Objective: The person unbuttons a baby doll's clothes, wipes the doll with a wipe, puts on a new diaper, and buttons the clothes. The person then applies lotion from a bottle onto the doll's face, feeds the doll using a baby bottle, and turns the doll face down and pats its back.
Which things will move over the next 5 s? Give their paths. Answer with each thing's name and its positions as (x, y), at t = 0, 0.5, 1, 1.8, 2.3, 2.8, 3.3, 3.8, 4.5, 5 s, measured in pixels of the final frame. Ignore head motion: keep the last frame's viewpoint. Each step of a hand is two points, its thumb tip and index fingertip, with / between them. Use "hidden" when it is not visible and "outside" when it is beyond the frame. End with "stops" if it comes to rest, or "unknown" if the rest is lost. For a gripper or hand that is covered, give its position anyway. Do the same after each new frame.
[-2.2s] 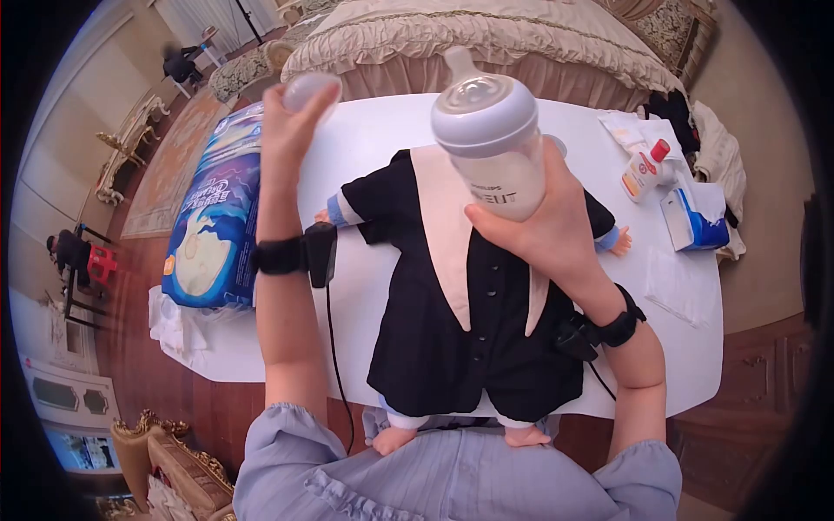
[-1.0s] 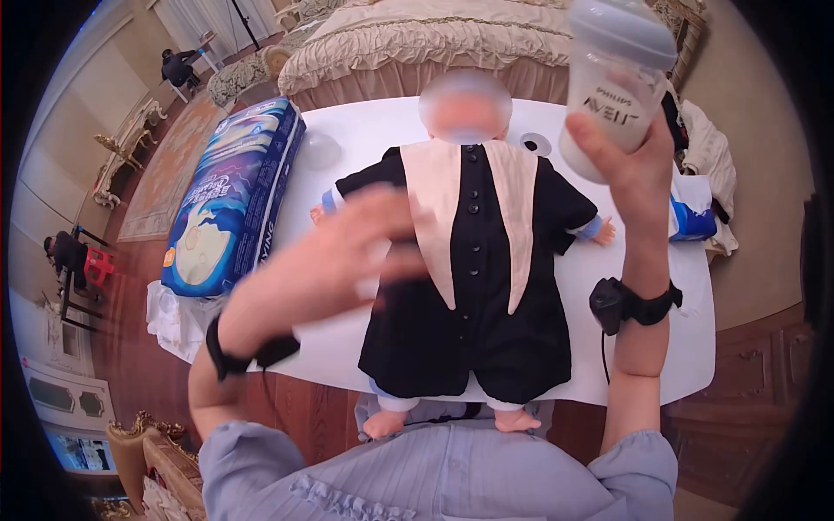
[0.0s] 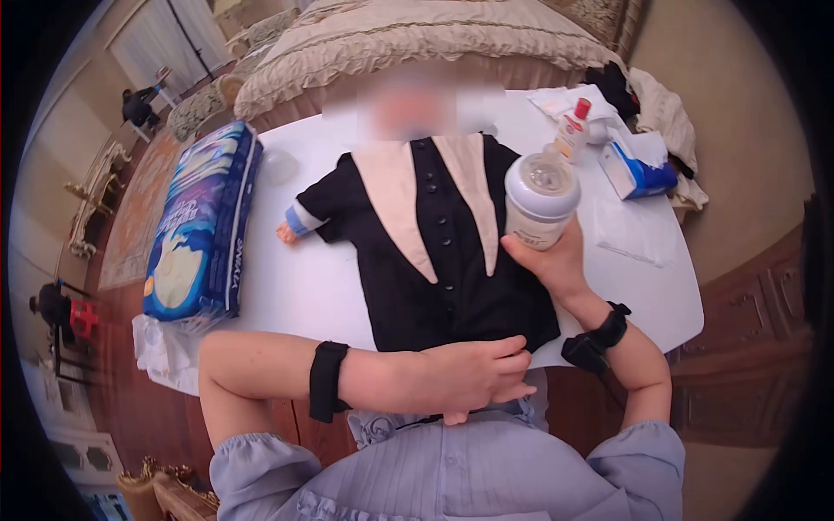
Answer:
baby bottle with milk: (541, 204) (545, 197) (565, 215) (586, 203) (590, 211) (592, 206) (586, 209) (577, 222) (556, 225) (543, 219)
baby doll in black romper: (440, 241) (444, 236) (403, 194) (420, 237) (432, 245) (428, 252) (433, 247) (431, 250) (433, 235) (437, 233)
left hand: (465, 419)/(517, 383) (474, 426)/(482, 397) (246, 110)/(357, 24) (431, 438)/(448, 419) (436, 424)/(461, 402) (441, 488)/(498, 459) (479, 444)/(523, 400) (322, 138)/(333, 136) (352, 198)/(372, 198) (389, 128)/(412, 133)
right hand: (504, 243)/(534, 189) (513, 232)/(550, 180) (518, 247)/(562, 190) (547, 219)/(578, 182) (554, 224)/(584, 190) (555, 226)/(591, 191) (552, 227)/(584, 193) (549, 237)/(570, 202) (523, 251)/(541, 215) (515, 252)/(536, 207)

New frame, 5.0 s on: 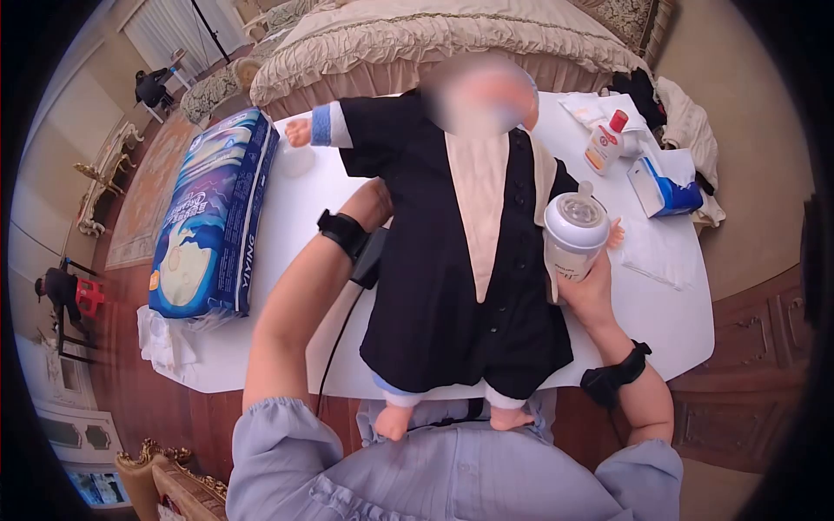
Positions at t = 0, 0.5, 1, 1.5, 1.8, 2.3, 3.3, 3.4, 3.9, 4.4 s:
baby bottle with milk: (575, 237) (586, 233) (514, 151) (381, 128) (383, 126) (396, 117) (406, 118) stops
baby doll in black romper: (463, 241) (458, 242) (374, 251) (346, 248) (340, 247) (344, 240) hidden hidden hidden hidden
left hand: (416, 125)/(440, 132) (433, 67)/(459, 66) (277, 123)/(299, 100) (255, 134)/(265, 104) (246, 153)/(242, 120) (251, 186)/(227, 159) unknown
right hand: (544, 270)/(568, 223) (551, 266)/(578, 221) (496, 198)/(524, 120) (391, 167)/(395, 90) (399, 155)/(390, 86) (433, 139)/(401, 73) (442, 143)/(412, 74) stops

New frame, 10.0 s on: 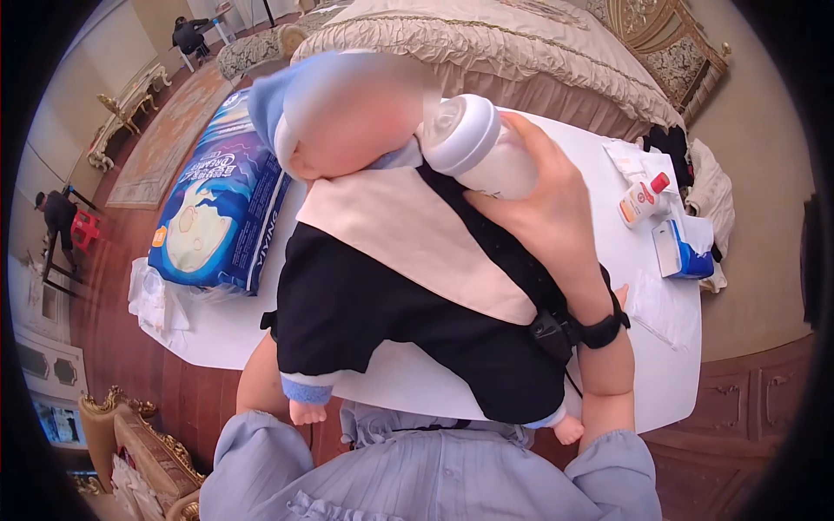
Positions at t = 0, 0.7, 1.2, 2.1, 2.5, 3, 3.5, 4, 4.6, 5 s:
baby bottle with milk: (480, 147) (731, 188) (702, 180) (581, 177) (574, 173) (558, 182) (561, 184) (579, 197) (577, 195) (483, 106)
clear plastic bottle cap: hidden hidden hidden (364, 114) (360, 121) (528, 94) (574, 148) (597, 160) (602, 160) (479, 44)
baby doll in black romper: (414, 254) (481, 246) (473, 245) stops
left hand: (302, 109)/(307, 65) (439, 50)/(452, 42) (390, 110)/(394, 112) (367, 131)/(345, 101) (363, 132)/(354, 102) (510, 117)/(495, 59) (558, 189)/(526, 97) (576, 228)/(514, 123) (587, 241)/(526, 144) (502, 137)/(459, 72)
right hand: (483, 185)/(506, 115) (703, 210)/(732, 166) (668, 205)/(702, 158) (562, 223)/(599, 150) (558, 217)/(596, 147) (551, 222)/(585, 155) (547, 227)/(588, 156) (551, 235)/(607, 162) (547, 240)/(607, 165) (528, 261)/(597, 160)

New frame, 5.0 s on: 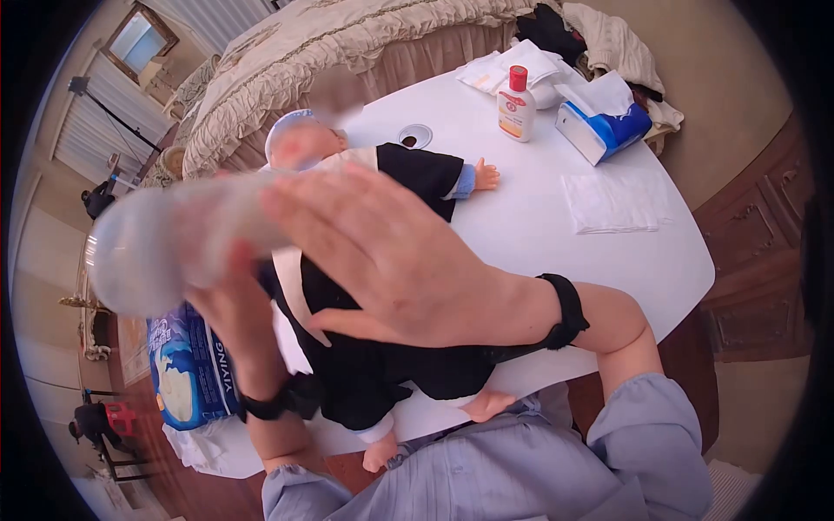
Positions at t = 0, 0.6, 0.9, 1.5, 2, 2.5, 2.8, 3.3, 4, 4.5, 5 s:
baby bottle with milk: (195, 237) (190, 213) (199, 215) (204, 220) stops
clear plastic bottle cap: (124, 254) (174, 201) (183, 203) stops
baby doll in black romper: (378, 280) (378, 280) (378, 280) (378, 280) (378, 280) (378, 280) (359, 277) (375, 270) (406, 259) stops
left hand: (238, 231)/(196, 196) (209, 204)/(185, 204) (215, 207)/(191, 210) (219, 215)/(195, 216) (376, 485)/(377, 470) (364, 463)/(368, 449) (370, 470)/(374, 459) (372, 467)/(377, 458) (371, 464)/(378, 457) stops
right hand: (323, 320)/(274, 208) (354, 365)/(303, 333) stops

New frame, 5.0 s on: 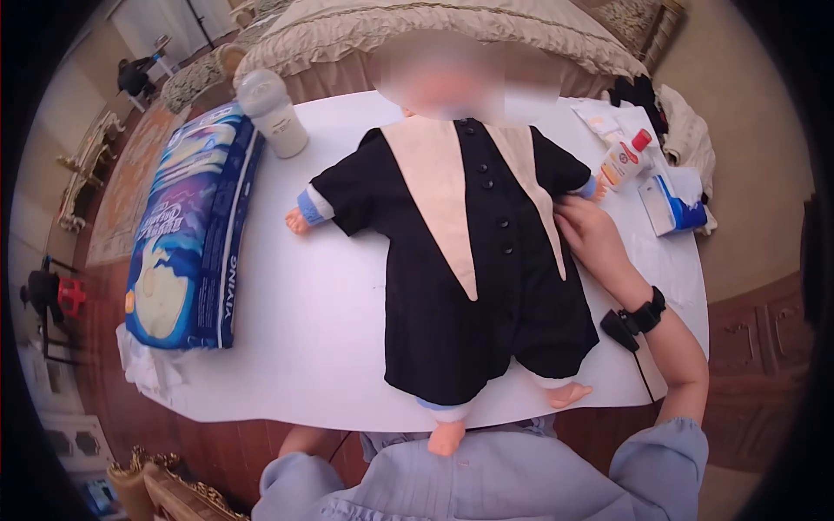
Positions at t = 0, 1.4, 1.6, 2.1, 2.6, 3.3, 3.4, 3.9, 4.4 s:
baby doll in black romper: (472, 241) (493, 168) (531, 98) (515, 132) (339, 227) (370, 237) (372, 240) (387, 249) (389, 255)
left hand: (365, 439)/(373, 438) (459, 137)/(322, 79) (524, 84)/outside unknown
right hand: (564, 221)/(561, 207) (558, 140)/(532, 131) (627, 124)/(596, 112) unknown

